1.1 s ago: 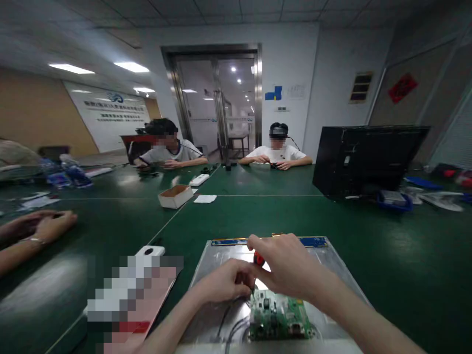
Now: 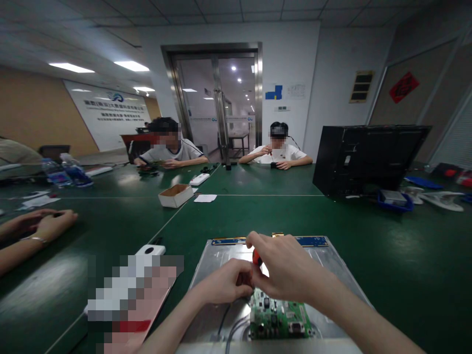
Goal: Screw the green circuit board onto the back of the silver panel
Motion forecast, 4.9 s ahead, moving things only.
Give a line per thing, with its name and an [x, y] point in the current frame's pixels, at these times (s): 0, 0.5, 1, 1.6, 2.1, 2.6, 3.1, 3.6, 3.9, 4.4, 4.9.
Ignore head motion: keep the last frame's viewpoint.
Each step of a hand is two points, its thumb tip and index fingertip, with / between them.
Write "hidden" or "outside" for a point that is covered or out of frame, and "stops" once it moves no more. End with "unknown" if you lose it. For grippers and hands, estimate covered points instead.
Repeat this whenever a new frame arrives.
right hand: [254, 268]/[249, 252] [254, 267]/[250, 256] [254, 267]/[254, 259] [254, 264]/[257, 259] [258, 265]/[251, 255] [258, 269]/[249, 253] [257, 272]/[247, 256] [259, 268]/[249, 256] [258, 266]/[251, 258] stops

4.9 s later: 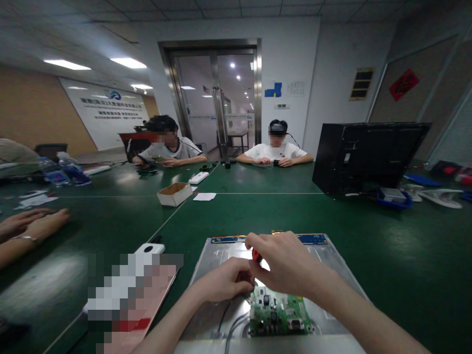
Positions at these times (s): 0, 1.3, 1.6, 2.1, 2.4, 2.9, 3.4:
red and black screwdriver: [257, 259] [258, 257] [257, 257] [257, 257] [257, 257] [258, 255] [268, 242]
left hand: [250, 292]/[249, 290] [248, 294]/[249, 290] [248, 293]/[249, 289] [248, 293]/[251, 290] [247, 293]/[250, 291] [248, 293]/[253, 288] [243, 264]/[245, 262]
right hand: [258, 263]/[253, 255] [257, 259]/[250, 251] [256, 258]/[250, 249] [256, 259]/[253, 251] [257, 262]/[249, 252] [256, 258]/[251, 249] [262, 245]/[263, 235]

